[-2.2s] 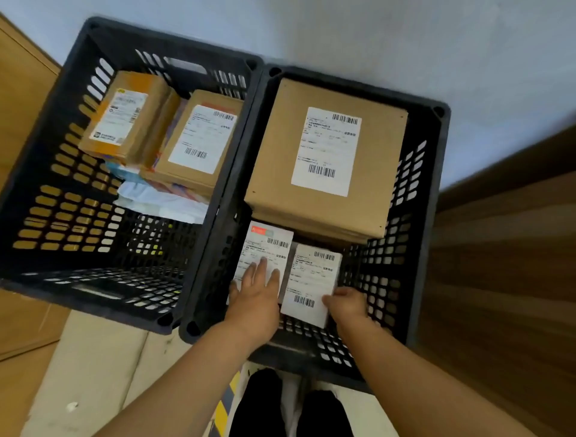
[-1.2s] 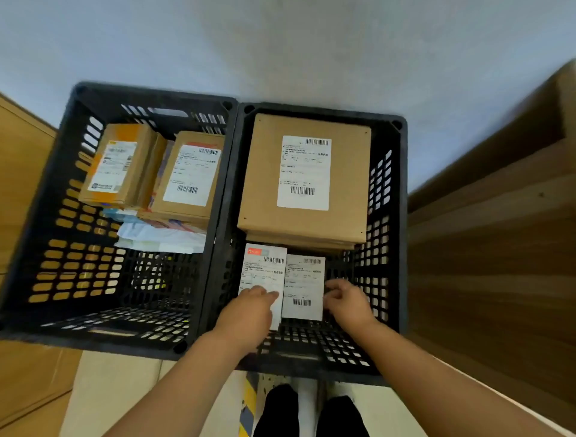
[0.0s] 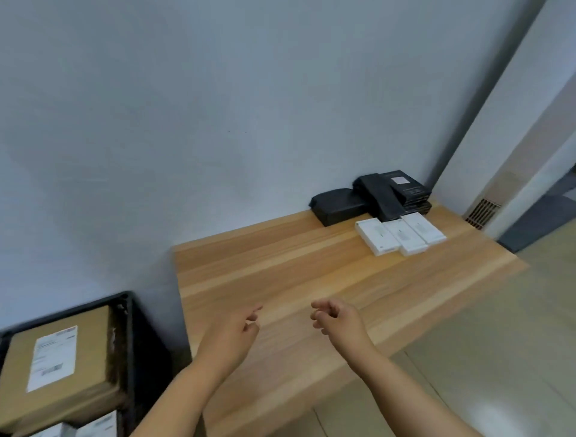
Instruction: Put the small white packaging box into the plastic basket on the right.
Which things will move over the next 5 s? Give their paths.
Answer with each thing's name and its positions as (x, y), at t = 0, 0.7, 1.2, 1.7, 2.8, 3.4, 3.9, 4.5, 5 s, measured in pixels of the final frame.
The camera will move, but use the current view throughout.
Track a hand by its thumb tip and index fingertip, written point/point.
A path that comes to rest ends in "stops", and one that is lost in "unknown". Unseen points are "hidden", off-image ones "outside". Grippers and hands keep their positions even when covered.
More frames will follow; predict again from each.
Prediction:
small white packaging box: (376, 236) (376, 236) (376, 236) (377, 233) (366, 222) (381, 133) (396, 104) (400, 86) (396, 89)
left hand: (256, 319)/(264, 297) (375, 269)/(375, 263) (384, 240)/(383, 238) (380, 224)/(375, 221) (364, 217)/(357, 212) (382, 130)/(379, 118) (398, 95)/(392, 87) (408, 94)/(400, 80) (407, 107)/(399, 83)
right hand: (318, 315)/(311, 309) (436, 268)/(430, 262) (432, 244)/(425, 241) (412, 233)/(404, 236) (401, 208)/(397, 209) (424, 125)/(413, 112) (442, 85)/(441, 87) (444, 85)/(441, 79) (446, 71)/(441, 68)

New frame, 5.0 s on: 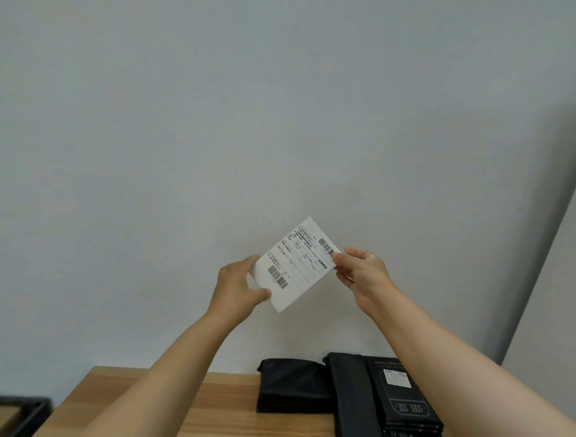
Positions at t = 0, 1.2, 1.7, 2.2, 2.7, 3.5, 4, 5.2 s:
small white packaging box: (294, 263) (142, 345) outside outside outside outside outside outside
left hand: (267, 291)/(266, 261) (108, 384)/(117, 364) outside unknown
right hand: (331, 256)/(342, 250) (167, 341)/(170, 323) outside outside outside outside outside outside

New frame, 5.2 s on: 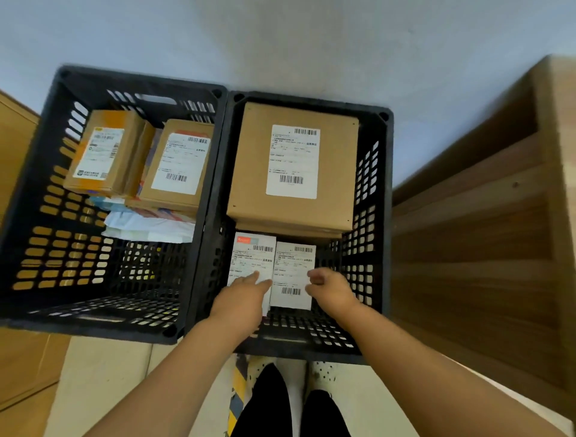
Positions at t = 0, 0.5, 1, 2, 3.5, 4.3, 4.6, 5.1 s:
small white packaging box: (293, 275) (306, 286) stops
left hand: (252, 306)/(270, 273) (410, 293)/(422, 262) unknown
right hand: (307, 286)/(309, 273) (486, 335)/(465, 311) unknown

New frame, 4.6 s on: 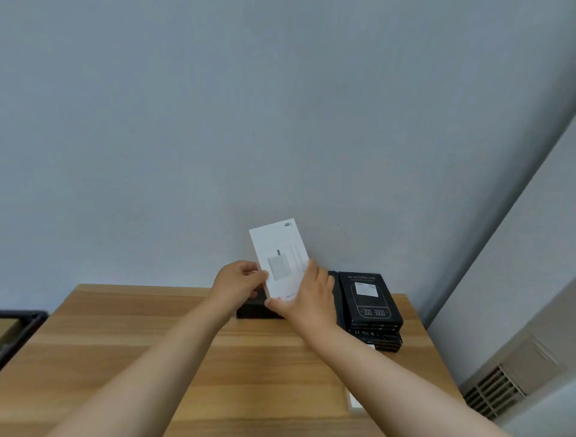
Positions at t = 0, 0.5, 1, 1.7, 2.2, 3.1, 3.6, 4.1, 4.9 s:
small white packaging box: (281, 259) (286, 208) (293, 182) (286, 184) (233, 222) outside outside outside outside
left hand: (263, 272)/(263, 269) (258, 216)/(263, 206) (242, 177)/(259, 169) (257, 207)/(249, 158) (205, 248)/(206, 209) outside outside outside outside
right hand: (267, 298)/(307, 261) (316, 208)/(309, 208) (316, 188)/(308, 178) (309, 201)/(312, 179) (257, 232)/(253, 217) outside outside outside outside

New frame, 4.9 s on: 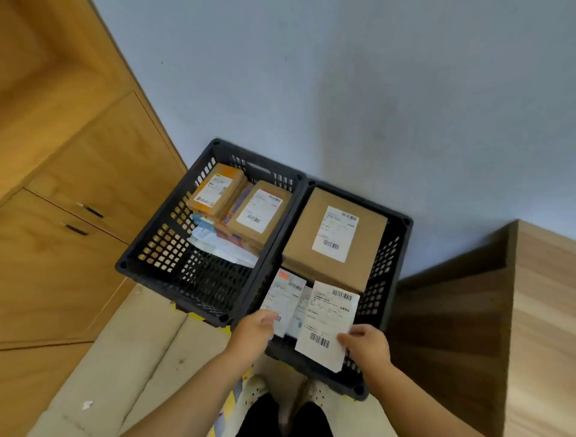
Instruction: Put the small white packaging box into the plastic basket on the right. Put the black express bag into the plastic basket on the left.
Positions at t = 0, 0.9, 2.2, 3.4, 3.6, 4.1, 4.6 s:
small white packaging box: (327, 325) (310, 309) (375, 379) hidden hidden hidden hidden
left hand: (268, 324)/(278, 315) (286, 322)/(288, 302) (485, 398)/(490, 379) outside outside outside outside
right hand: (339, 336)/(343, 335) (321, 326)/(322, 320) outside/(535, 407) outside outside outside outside

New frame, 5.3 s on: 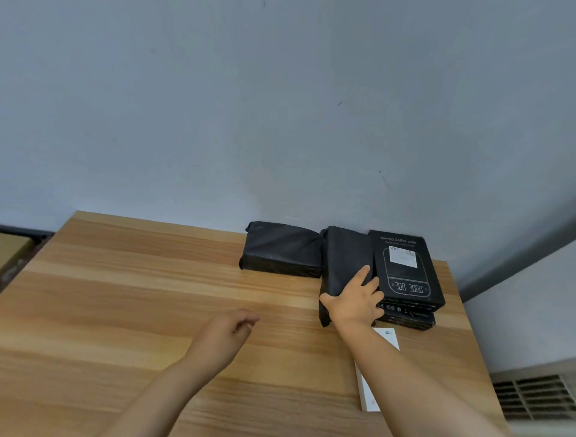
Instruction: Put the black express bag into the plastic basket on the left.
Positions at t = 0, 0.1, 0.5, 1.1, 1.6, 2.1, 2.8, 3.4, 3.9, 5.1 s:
black express bag: (347, 271) (351, 268) (324, 228) (263, 159) (266, 106) (271, 106) (276, 86) (278, 122) (259, 83) (68, 195)
left hand: (249, 322)/(262, 315) (256, 313)/(269, 305) (277, 246)/(276, 223) (222, 157)/(218, 138) (198, 113)/(192, 56) (148, 36)/(189, 30) (213, 98)/outside (208, 122)/(242, 45) (206, 92)/(214, 63) outside
right hand: (322, 292)/(370, 265) (323, 290)/(373, 262) (288, 261)/(358, 218) (262, 180)/(296, 154) (280, 115)/(283, 117) (320, 57)/(281, 81) (295, 108)/(321, 82) (282, 37)/outside outside (53, 237)/(57, 209)

